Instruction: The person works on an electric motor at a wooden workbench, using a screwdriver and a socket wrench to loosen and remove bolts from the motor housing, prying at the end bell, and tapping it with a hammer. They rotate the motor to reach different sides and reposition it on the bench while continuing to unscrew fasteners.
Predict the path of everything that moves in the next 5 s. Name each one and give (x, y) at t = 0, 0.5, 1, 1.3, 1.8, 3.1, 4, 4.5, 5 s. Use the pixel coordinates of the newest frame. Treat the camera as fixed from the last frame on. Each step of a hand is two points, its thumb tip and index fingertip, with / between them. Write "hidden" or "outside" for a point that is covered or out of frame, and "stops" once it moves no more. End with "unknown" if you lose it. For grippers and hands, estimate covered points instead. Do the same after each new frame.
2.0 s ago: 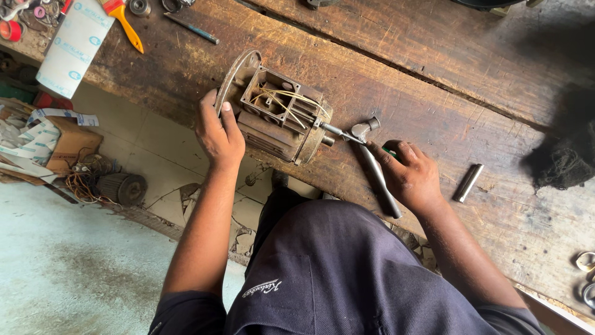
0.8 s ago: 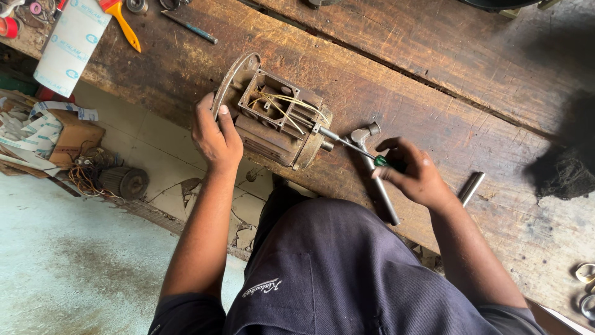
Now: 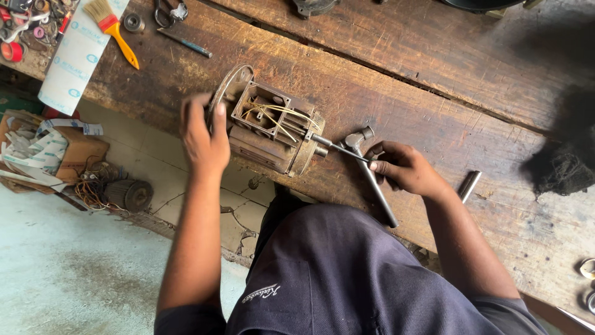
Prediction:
finned electric motor: (270, 124) (262, 142) (259, 168) (265, 169) (263, 171) stops
green-handled socket screwdriver: (356, 156) (377, 155) (356, 181) (360, 176) (357, 185) (352, 175) (352, 176) (367, 176) (320, 162)
left hand: (221, 103)/(214, 97) (233, 90)/(221, 93) (212, 154)/(204, 146) (218, 159)/(212, 150) (215, 164)/(210, 152) stops
right hand: (373, 165)/(369, 158) (388, 167)/(385, 163) (371, 193)/(366, 187) (374, 181)/(370, 182) (375, 184)/(366, 193) (366, 180)/(372, 171) (372, 192)/(376, 177) (386, 188)/(387, 170) (316, 168)/(314, 158)

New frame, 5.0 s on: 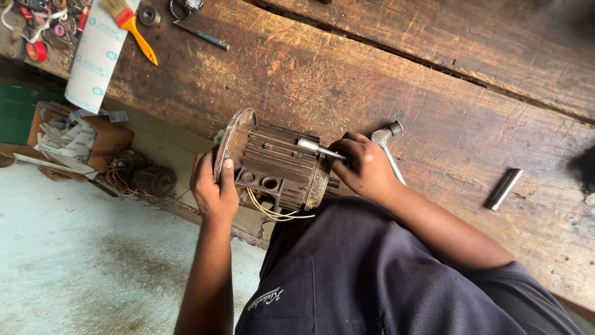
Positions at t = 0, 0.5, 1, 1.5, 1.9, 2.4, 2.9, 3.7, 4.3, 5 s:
green-handled socket screwdriver: (338, 155) (338, 144) (375, 176) (376, 175) (374, 175) (369, 169) (371, 173) (371, 172) (416, 155) (334, 150)
right hand: (334, 162)/(332, 151) (346, 159)/(342, 146) (401, 190)/(386, 178) (394, 183)/(382, 185) (392, 179)/(383, 178) (388, 185)/(391, 166) (387, 189)/(390, 170) (386, 189)/(387, 170) (397, 170)/(403, 163) (331, 161)/(334, 151)

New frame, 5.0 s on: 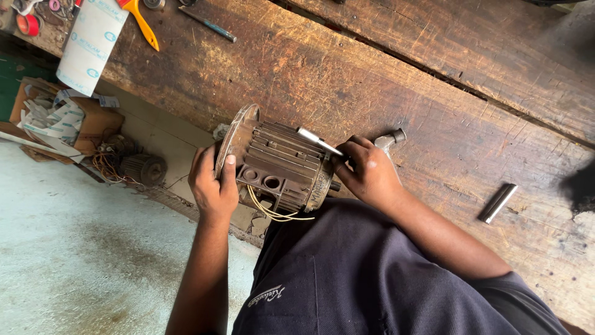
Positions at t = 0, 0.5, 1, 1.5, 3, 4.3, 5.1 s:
finned electric motor: (278, 163) (277, 164) (277, 163) (277, 163) (324, 147) (287, 118) (277, 116)
green-handled socket screwdriver: (337, 152) (337, 147) (335, 145) (340, 150) (361, 178) (330, 225) (317, 226)
long thin through-bolt: hidden hidden hidden hidden (364, 163) (323, 196) (313, 194)
left hand: (230, 154)/(225, 142) (231, 156)/(226, 144) (230, 155)/(225, 144) (230, 155)/(224, 143) (329, 106)/(331, 90) (260, 80)/(264, 66) (239, 81)/(246, 70)
right hand: (334, 162)/(337, 152) (333, 163)/(337, 149) (334, 162)/(340, 151) (342, 165)/(345, 158) (347, 193)/(343, 182) (321, 232)/(322, 227) (310, 233)/(313, 226)

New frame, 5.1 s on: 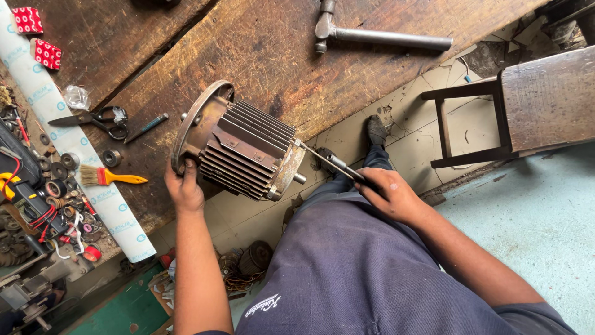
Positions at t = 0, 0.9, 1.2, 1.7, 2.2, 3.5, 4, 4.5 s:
finned electric motor: (242, 146) (245, 142) (246, 145) (247, 155) (251, 157) (256, 159) (258, 156) (260, 155)
green-handled socket screwdriver: (358, 177) (350, 172) (322, 131) (321, 156) (323, 167) (332, 166) (323, 157) (326, 151)
long thin through-bolt: (325, 160) (325, 153) (305, 141) (305, 163) hidden hidden hidden hidden
left hand: (189, 160)/(189, 148) (193, 153)/(191, 140) (201, 150)/(179, 126) (205, 130)/(193, 120) (210, 144)/(200, 126) (212, 155)/(202, 134) (216, 150)/(205, 127) (219, 146)/(209, 122)
right hand: (359, 187)/(355, 180) (352, 179)/(350, 164) (316, 152)/(321, 140) (319, 171)/(318, 163) (322, 172)/(318, 161) (323, 175)/(322, 165) (320, 167)/(321, 160) (323, 162)/(323, 158)

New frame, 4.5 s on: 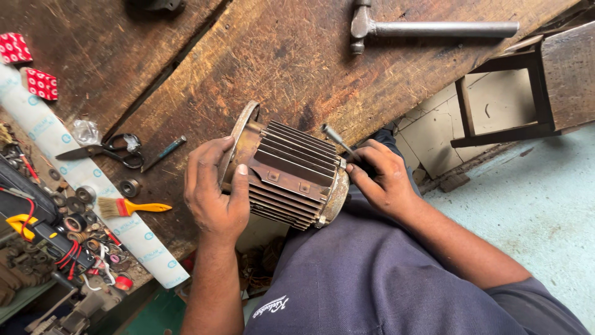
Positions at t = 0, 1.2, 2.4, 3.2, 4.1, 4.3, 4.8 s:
green-handled socket screwdriver: (353, 154) (352, 155) (377, 176) (383, 183) stops
right hand: (351, 168)/(351, 163) (350, 167)/(351, 162) (402, 188)/(381, 172) (414, 200)/(392, 181) (397, 196)/(387, 184) (396, 209)/(400, 193) (394, 210)/(400, 182)

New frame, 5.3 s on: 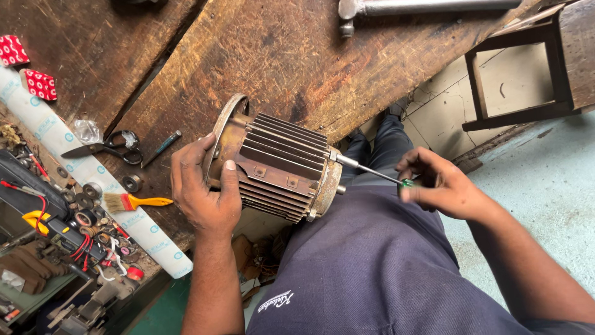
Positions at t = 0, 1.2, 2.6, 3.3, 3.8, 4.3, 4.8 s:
green-handled socket screwdriver: (383, 175) (383, 172) (353, 124) (364, 136) (367, 135) (365, 151) (365, 156)
left hand: (228, 162)/(209, 139) (233, 158)/(209, 134) (219, 123)/(210, 103) (229, 135)/(222, 113) (230, 137)/(225, 116) (240, 148)/(233, 129) (240, 151)/(233, 132)
right hand: (400, 193)/(399, 170) (394, 172)/(392, 181) (343, 148)/(349, 141) (348, 154)/(354, 147) (351, 156)/(355, 142) (359, 168)/(360, 153) (360, 171)/(361, 154)

